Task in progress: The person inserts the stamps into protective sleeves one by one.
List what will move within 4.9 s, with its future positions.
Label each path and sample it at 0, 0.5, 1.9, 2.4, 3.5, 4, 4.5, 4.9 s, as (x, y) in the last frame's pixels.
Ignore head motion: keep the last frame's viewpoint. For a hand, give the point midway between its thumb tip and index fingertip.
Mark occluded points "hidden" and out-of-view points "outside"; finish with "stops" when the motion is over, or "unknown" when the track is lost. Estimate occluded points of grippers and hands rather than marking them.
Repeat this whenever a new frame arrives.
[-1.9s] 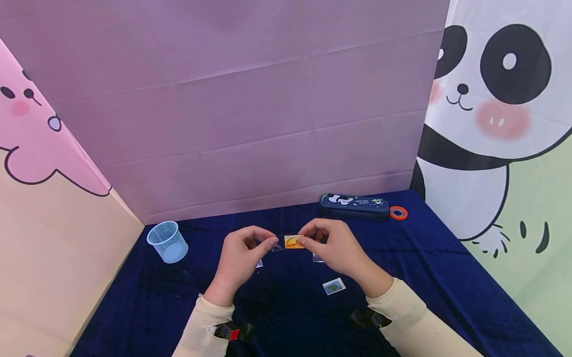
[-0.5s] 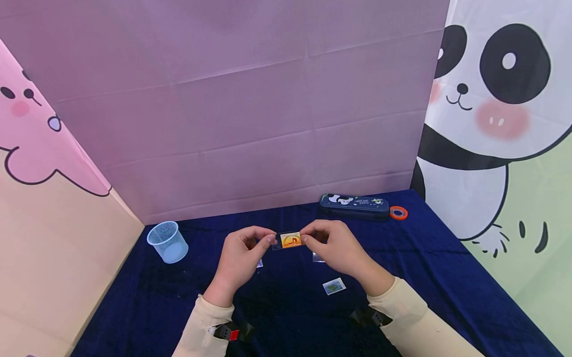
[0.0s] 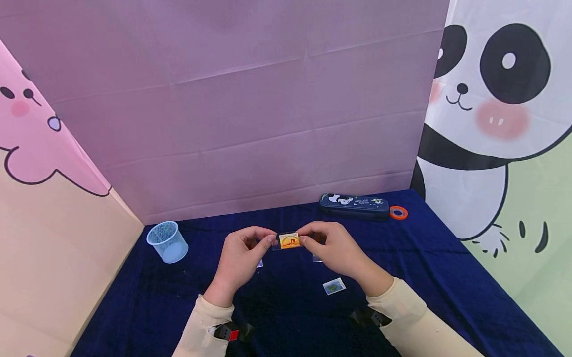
right hand: (309, 236) (309, 237) (309, 239) (309, 238) (321, 246) (338, 264) (343, 273) (345, 276)

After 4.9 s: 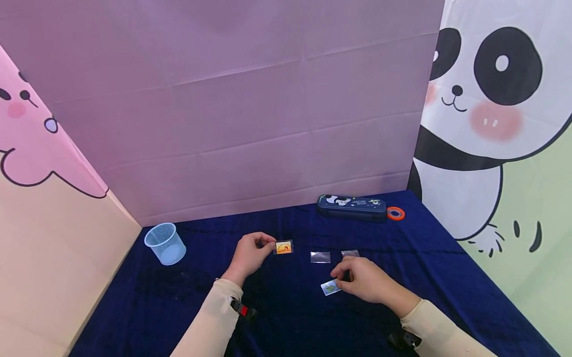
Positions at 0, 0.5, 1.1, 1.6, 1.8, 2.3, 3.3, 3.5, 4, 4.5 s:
blue-green stamp: (331, 287) (331, 287) (332, 287) (334, 288) (335, 287) (336, 283) (352, 257) (355, 252) (358, 248) (359, 247)
left hand: (286, 241) (288, 245) (290, 248) (291, 248) (291, 248) (290, 248) (321, 250) (325, 252) stops
right hand: (343, 277) (343, 279) (345, 281) (348, 281) (349, 280) (350, 277) (364, 250) (367, 246) (371, 243) (372, 242)

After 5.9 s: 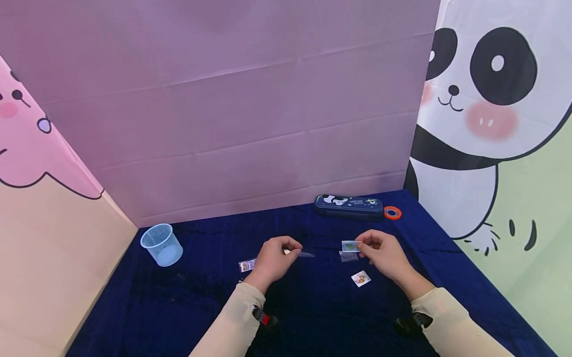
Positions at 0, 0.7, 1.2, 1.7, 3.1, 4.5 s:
blue-green stamp: (351, 246) (335, 240) (325, 235) (312, 229) (301, 232) (299, 236)
clear plastic sleeve: (306, 254) (292, 240) (283, 239) stops
left hand: (311, 246) (296, 237) (287, 234) (282, 233) (282, 235) (284, 237)
right hand: (364, 241) (349, 234) (339, 229) (327, 222) (319, 225) (317, 230)

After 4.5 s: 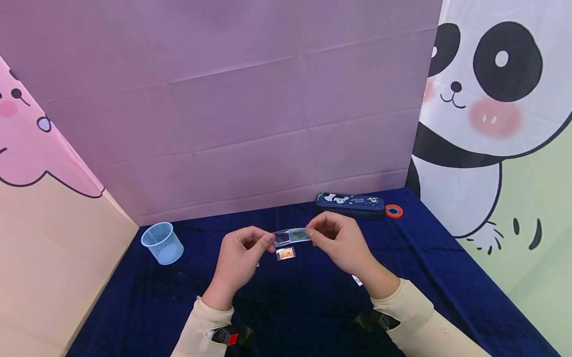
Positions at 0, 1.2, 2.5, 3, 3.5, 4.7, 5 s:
blue-green stamp: (299, 235) (297, 237) (295, 236) (294, 238) (292, 241) stops
right hand: (317, 229) (315, 230) (315, 229) (315, 231) (314, 234) (310, 237) (311, 239)

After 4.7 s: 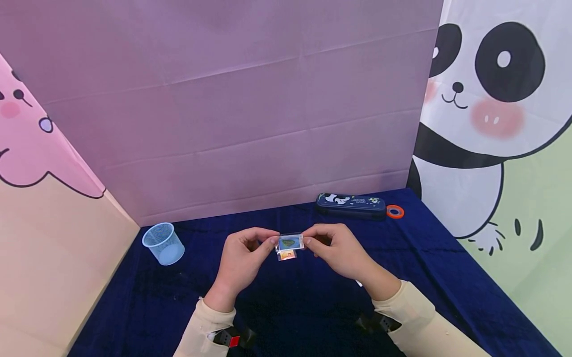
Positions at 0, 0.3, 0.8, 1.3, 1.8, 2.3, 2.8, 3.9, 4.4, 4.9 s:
blue-green stamp: (290, 242) (291, 243) (290, 245) (290, 245) (289, 246) (292, 246) (292, 243) (300, 236) (306, 238) (311, 242)
clear plastic sleeve: (288, 241) (288, 242) (289, 244) (289, 244) (289, 245) (291, 246) (291, 243) (299, 236) (306, 238) (311, 242)
left hand: (289, 235) (290, 236) (292, 237) (292, 237) (291, 239) (292, 239) (292, 237) (301, 231) (307, 232) (313, 236)
right hand: (312, 238) (312, 239) (312, 241) (311, 241) (312, 244) (313, 243) (313, 240) (362, 258) (371, 263) (375, 268)

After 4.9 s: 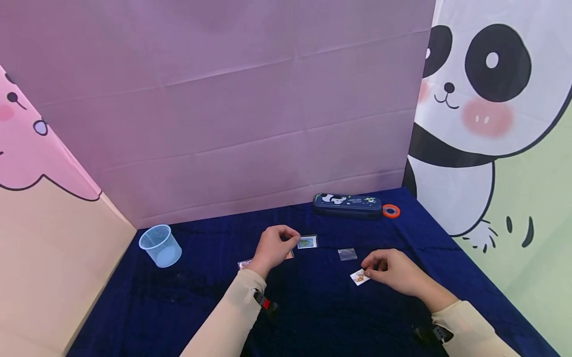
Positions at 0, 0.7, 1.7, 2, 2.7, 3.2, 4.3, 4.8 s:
white stamp with orange-brown picture: (359, 277) (359, 276) (360, 278) (364, 281) (383, 249) (384, 247) (370, 244) (335, 232)
clear plastic sleeve: (347, 254) (347, 254) (347, 254) (347, 254) (347, 254) (348, 254) (323, 238) (302, 232)
left hand: (310, 236) (314, 242) (322, 244) (331, 246) (351, 248) (354, 254) (330, 234) (308, 228)
right hand: (371, 266) (372, 271) (368, 273) (375, 273) (394, 245) (395, 243) (382, 238) (350, 225)

